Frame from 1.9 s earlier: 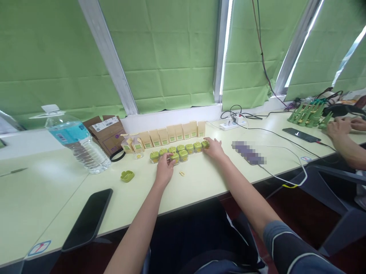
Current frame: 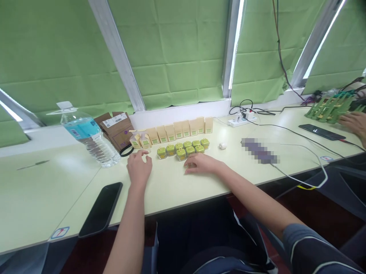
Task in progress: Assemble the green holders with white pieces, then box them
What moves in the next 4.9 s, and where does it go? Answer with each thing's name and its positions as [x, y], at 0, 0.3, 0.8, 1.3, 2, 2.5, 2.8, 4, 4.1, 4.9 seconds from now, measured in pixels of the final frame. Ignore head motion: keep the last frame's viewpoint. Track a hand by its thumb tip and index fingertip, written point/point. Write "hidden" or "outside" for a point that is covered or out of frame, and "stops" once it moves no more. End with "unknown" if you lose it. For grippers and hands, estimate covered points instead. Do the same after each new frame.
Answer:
green holder lid: [135, 169] [135, 168] [146, 160] [181, 149] [186, 154] [187, 155] stops
small yellow clip: [188, 170] [188, 171] [187, 171] [187, 158] [188, 154] [189, 155] [189, 154] hidden hidden hidden
left hand: [148, 157]/[148, 153] [141, 167]/[131, 163] [150, 163]/[144, 155] [184, 153]/[181, 142] [188, 159]/[187, 149] [189, 160]/[189, 149] [189, 160]/[189, 150] [186, 160]/[188, 151] [187, 161]/[189, 152] [189, 162]/[191, 153]
right hand: [186, 174]/[185, 169] [186, 173]/[187, 170] [187, 173]/[189, 169] [187, 162]/[189, 159] [189, 155]/[188, 153] [191, 155]/[189, 155] [191, 155]/[189, 155] [190, 154]/[189, 150] [190, 156]/[188, 150] [189, 158]/[191, 154]

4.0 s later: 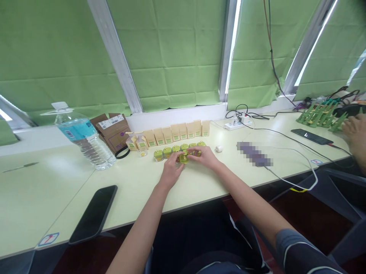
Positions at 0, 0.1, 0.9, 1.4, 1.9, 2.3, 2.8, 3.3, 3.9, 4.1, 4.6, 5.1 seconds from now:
right hand: [187, 157]/[186, 153] [186, 159]/[185, 153] [186, 161]/[188, 157] [188, 160]/[189, 158] [189, 160]/[188, 158] [189, 160]/[188, 158] [189, 159]/[188, 158] [189, 159]/[189, 159] [189, 160]/[188, 159] [189, 158]/[188, 158] [209, 143]/[209, 144] [219, 151]/[216, 145]

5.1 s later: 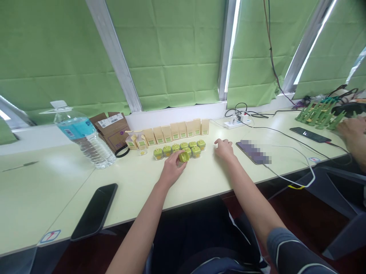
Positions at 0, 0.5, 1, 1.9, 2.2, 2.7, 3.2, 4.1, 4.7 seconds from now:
small white piece: [217, 141] [216, 138] [191, 148] [186, 154] [186, 155] [186, 155] [185, 154] [185, 156] [186, 158]
right hand: [219, 149]/[216, 143] [212, 138]/[211, 132] [192, 152]/[189, 144] [187, 157]/[186, 151] [187, 156]/[187, 152] [187, 155]/[188, 152] [186, 159]/[184, 152] [184, 161]/[182, 154] [185, 161]/[183, 156]

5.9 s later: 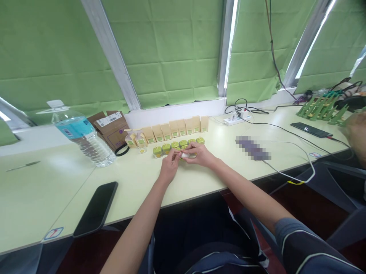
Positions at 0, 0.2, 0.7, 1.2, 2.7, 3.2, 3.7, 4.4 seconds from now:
green holder lid: [178, 155] [178, 154] [180, 152] [179, 152] [182, 152] [185, 151] [192, 146] [192, 145]
small white piece: [185, 155] [184, 153] [185, 151] [184, 152] [186, 153] [188, 153] [195, 148] [192, 148]
clear plastic holder cup: [142, 150] [142, 150] [142, 150] [142, 150] [143, 149] [137, 141] [178, 141] [182, 157]
left hand: [181, 154]/[181, 155] [180, 153]/[182, 151] [183, 154]/[181, 147] [180, 152]/[180, 146] [149, 150]/[143, 149] [142, 144]/[139, 145] [178, 145]/[176, 136] [187, 161]/[186, 151]
right hand: [183, 158]/[180, 153] [183, 157]/[180, 151] [184, 154]/[184, 149] [183, 161]/[179, 147] [184, 160]/[186, 151] [185, 160]/[188, 148] [188, 151]/[188, 145] [193, 144]/[188, 141]

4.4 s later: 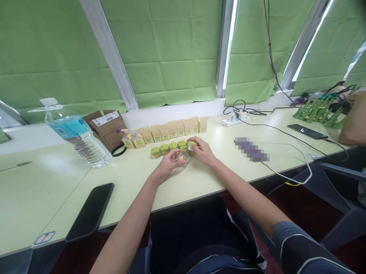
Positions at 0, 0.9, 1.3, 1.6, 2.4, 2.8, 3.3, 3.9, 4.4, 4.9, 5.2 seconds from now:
green holder lid: [191, 145] [185, 147] [183, 151] [182, 150] [179, 150] [177, 153] [172, 148] [165, 153] stops
small white piece: [190, 148] hidden hidden hidden [181, 157] [182, 160] hidden hidden hidden hidden hidden
clear plastic holder cup: [181, 158] [178, 154] [179, 155] [178, 154] [180, 157] [180, 160] [174, 155] [166, 158] stops
left hand: [186, 162]/[184, 152] [182, 157]/[179, 147] [182, 158]/[180, 147] [182, 157]/[177, 149] [180, 154]/[176, 150] [181, 155]/[174, 157] [176, 151]/[168, 152] [170, 156]/[163, 154] [171, 158]/[165, 155] [168, 156]/[164, 152] [165, 155]/[162, 155]
right hand: [192, 145]/[187, 142] [185, 152]/[183, 144] [183, 157]/[182, 147] [181, 164]/[182, 146] [182, 162]/[181, 150] [181, 167]/[182, 155] [180, 163]/[179, 151] [200, 139]/[195, 138] [202, 149]/[194, 137] [200, 145]/[195, 135] [197, 143]/[197, 136]

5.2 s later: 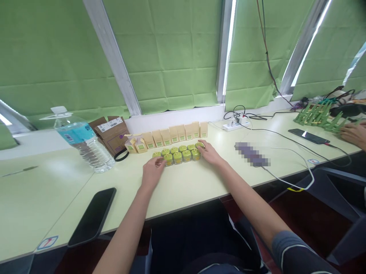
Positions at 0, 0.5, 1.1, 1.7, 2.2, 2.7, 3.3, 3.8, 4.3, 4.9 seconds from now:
green-lidded clear holder: [157, 156] [157, 156] [157, 156] [164, 158] [167, 154] [167, 154] [167, 154] [167, 154] [167, 154] hidden
clear plastic holder cup: [169, 163] [176, 161] [176, 162] [176, 162] [176, 162] [176, 162] [176, 162] hidden hidden hidden
small tan box with green label: [131, 146] [131, 146] [131, 146] [131, 146] [131, 146] [130, 146] [125, 139] [177, 144] [184, 153] [181, 159]
left hand: [166, 160]/[164, 159] [176, 163]/[173, 160] [160, 157]/[156, 151] [167, 163]/[164, 158] [151, 154]/[148, 152] [132, 152]/[128, 145] [127, 143]/[124, 144] [179, 147]/[172, 152] [169, 150]/[170, 149] [177, 157]/[176, 153]
right hand: [198, 147]/[198, 141] [196, 158]/[197, 140] [195, 160]/[198, 140] [196, 160]/[197, 140] [195, 161]/[196, 141] [192, 161]/[195, 139] [191, 159]/[195, 139] [184, 162]/[185, 140] [184, 163]/[184, 143] [183, 171]/[180, 151]

